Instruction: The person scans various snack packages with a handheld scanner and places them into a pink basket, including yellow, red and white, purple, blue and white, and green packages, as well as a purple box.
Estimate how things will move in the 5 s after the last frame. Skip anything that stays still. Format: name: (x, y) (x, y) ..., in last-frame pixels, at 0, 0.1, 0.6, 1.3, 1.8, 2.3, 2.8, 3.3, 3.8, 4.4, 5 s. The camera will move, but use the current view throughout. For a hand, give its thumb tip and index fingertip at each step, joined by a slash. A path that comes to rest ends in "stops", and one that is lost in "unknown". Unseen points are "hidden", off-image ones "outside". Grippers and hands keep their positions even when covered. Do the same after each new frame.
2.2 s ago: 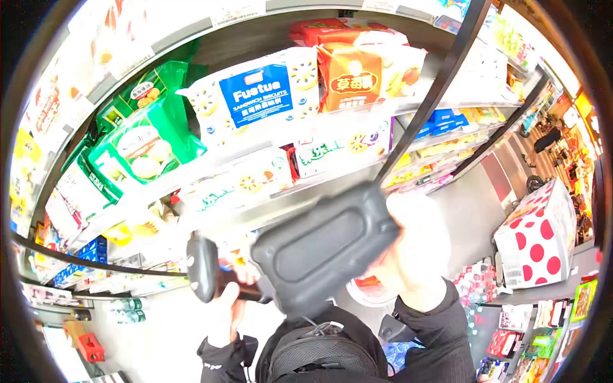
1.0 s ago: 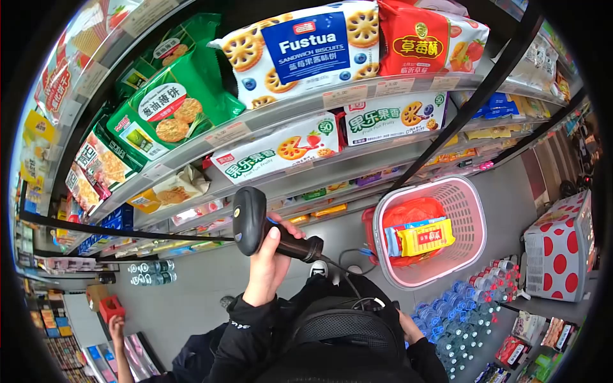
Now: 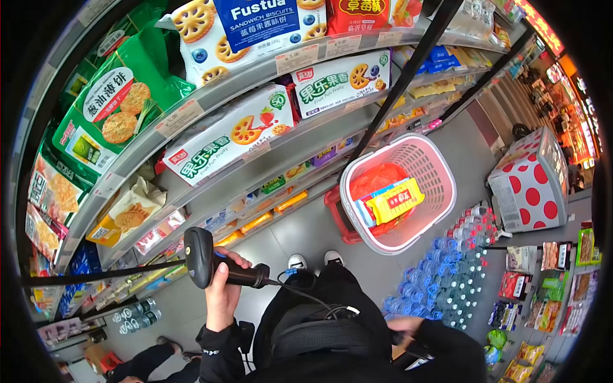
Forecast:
black handheld barcode scanner: (204, 259) (207, 256) (212, 258) (218, 254) (220, 254) (220, 260) (221, 247) (248, 234) (307, 225) (338, 213) (353, 223)
left hand: (227, 265)/(228, 251) (227, 264)/(228, 250) (234, 265)/(233, 252) (239, 262)/(238, 250) (243, 265)/(241, 251) (244, 270)/(242, 256) (243, 259)/(241, 245) (271, 243)/(267, 231) (333, 240)/(322, 221) (365, 228)/(353, 218) (251, 216)/(235, 191)
right hand: (380, 336)/(377, 342) (385, 349)/(382, 345) (370, 338)/(364, 324) (369, 334)/(365, 327) (363, 332)/(359, 323) (352, 319)/(350, 309) (352, 322)/(347, 314) (370, 324)/(365, 319) (423, 312)/(416, 312) (373, 260)/(364, 222) (342, 253)/(340, 234)

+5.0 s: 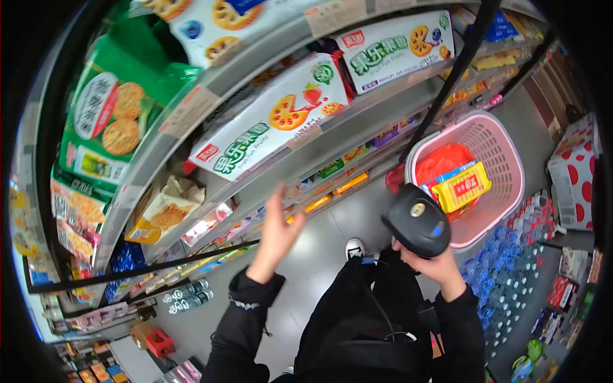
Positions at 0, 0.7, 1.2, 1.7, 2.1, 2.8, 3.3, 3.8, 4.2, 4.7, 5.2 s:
black handheld barcode scanner: (418, 221) (449, 247) (444, 236) (448, 235) (455, 241) (444, 295) (470, 272) (531, 241) (536, 231) (535, 223) (533, 217)
yellow biscuit pack with red label: hidden (270, 142) (284, 151) (300, 162) (315, 171) (349, 234) (413, 238) (499, 215) (508, 206) (497, 199) (497, 198)
left hand: (303, 210)/(284, 183) (269, 150)/(265, 135) (245, 157)/(240, 141) (252, 160)/(245, 145) (287, 181)/(295, 163) (333, 237)/(340, 213) (416, 244)/(413, 217) (504, 217)/(492, 199) (515, 208)/(499, 194) (505, 199)/(489, 185) (506, 199)/(488, 183)
right hand: (404, 255)/(403, 234) (432, 273)/(440, 237) (431, 263)/(438, 227) (431, 264)/(442, 227) (435, 273)/(445, 238) (434, 323)/(445, 282) (479, 297)/(479, 267) (536, 260)/(534, 239) (541, 247)/(539, 232) (542, 237)/(538, 220) (540, 230)/(535, 217)

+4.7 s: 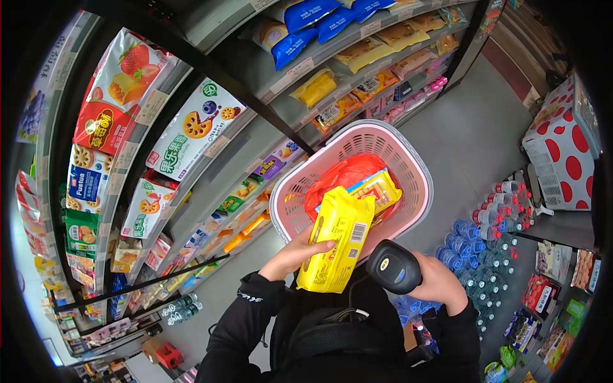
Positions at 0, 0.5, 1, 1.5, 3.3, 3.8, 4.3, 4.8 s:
black handheld barcode scanner: (394, 267) (389, 260) (413, 255) (415, 267) hidden hidden (192, 214) (191, 220)
yellow biscuit pack with red label: (336, 240) (334, 239) (351, 185) (364, 199) (365, 208) stops
left hand: (334, 244)/(334, 223) (331, 245)/(331, 221) (348, 213)/(335, 183) (370, 215)/(375, 195) unknown

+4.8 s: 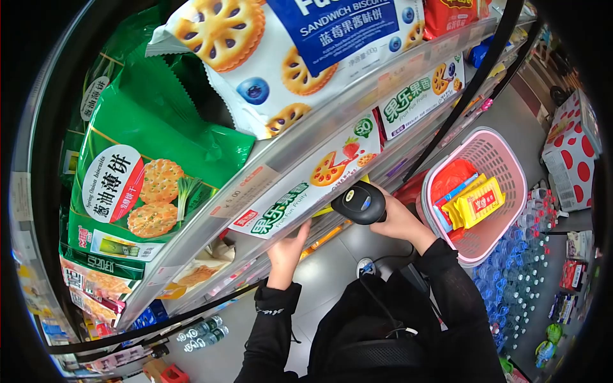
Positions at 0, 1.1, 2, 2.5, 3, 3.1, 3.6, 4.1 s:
black handheld barcode scanner: (360, 203) (420, 323) (362, 368) (357, 359) (486, 302) (506, 277) (529, 191) (516, 191)
yellow biscuit pack with red label: (326, 209) (379, 253) (283, 343) (282, 338) (414, 273) (442, 252) (491, 193) (489, 205)
left hand: (305, 221)/(292, 213) (333, 244)/(357, 241) (272, 307)/(307, 291) (274, 308)/(315, 291) (367, 252)/(386, 250) (395, 241)/(411, 241) (469, 197)/(465, 194) (474, 205)/(463, 208)
right hand: (369, 225)/(361, 194) (440, 329)/(423, 305) outside/(364, 366) outside/(361, 360) (476, 327)/(473, 284) (493, 304)/(497, 262) (526, 206)/(524, 201) (515, 204)/(513, 199)

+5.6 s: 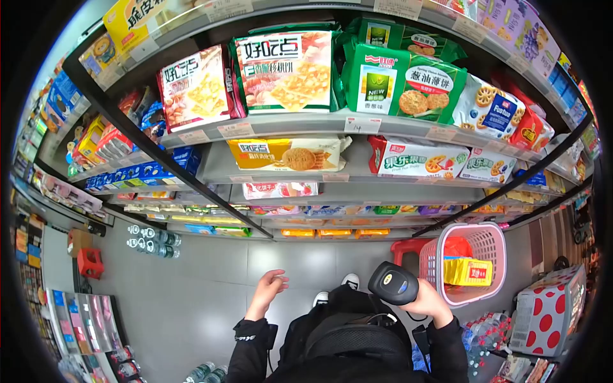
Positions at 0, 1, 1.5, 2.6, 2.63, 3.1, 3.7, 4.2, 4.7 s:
black handheld barcode scanner: (394, 283) (318, 206) (309, 197) (413, 293) (416, 295) (434, 331) (437, 322) (434, 289) (493, 267)
red and white wafer pack: (280, 190) hidden hidden (275, 256) (278, 256) (340, 267) (353, 269) (395, 237) (440, 225)
left hand: (281, 279)/(283, 273) (250, 194)/(246, 187) (250, 189)/(251, 186) (292, 209)/(329, 225) (297, 208)/(335, 224) (338, 192)/(385, 213) (349, 199)/(390, 219) (346, 204)/(362, 216) (378, 219)/(385, 218)
right hand: (398, 306)/(397, 290) (329, 221)/(324, 203) (309, 203)/(315, 190) (413, 316)/(408, 283) (416, 317)/(414, 285) (439, 357)/(435, 328) (441, 350)/(436, 320) (433, 315)/(435, 271) (479, 282)/(479, 260)

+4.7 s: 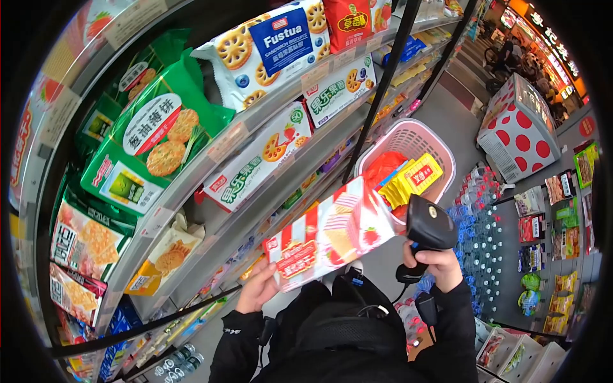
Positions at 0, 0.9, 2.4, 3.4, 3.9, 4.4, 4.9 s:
black handheld barcode scanner: (428, 228) (463, 198) (409, 259) (299, 307) (298, 306) (292, 310) (278, 300)
red and white wafer pack: (329, 233) (411, 143) (383, 172) stops
left hand: (273, 265)/(281, 250) (400, 159)/(388, 145) (265, 273)/(262, 263) (154, 269)/(147, 261) (143, 269)/(139, 262) (160, 299)/(157, 293) (198, 333)/(193, 322)
right hand: (420, 260)/(404, 231) (461, 214)/(457, 198) (416, 274)/(404, 253) (310, 326)/(301, 304) (306, 325)/(301, 303) (304, 330)/(295, 309) (297, 316)/(280, 297)

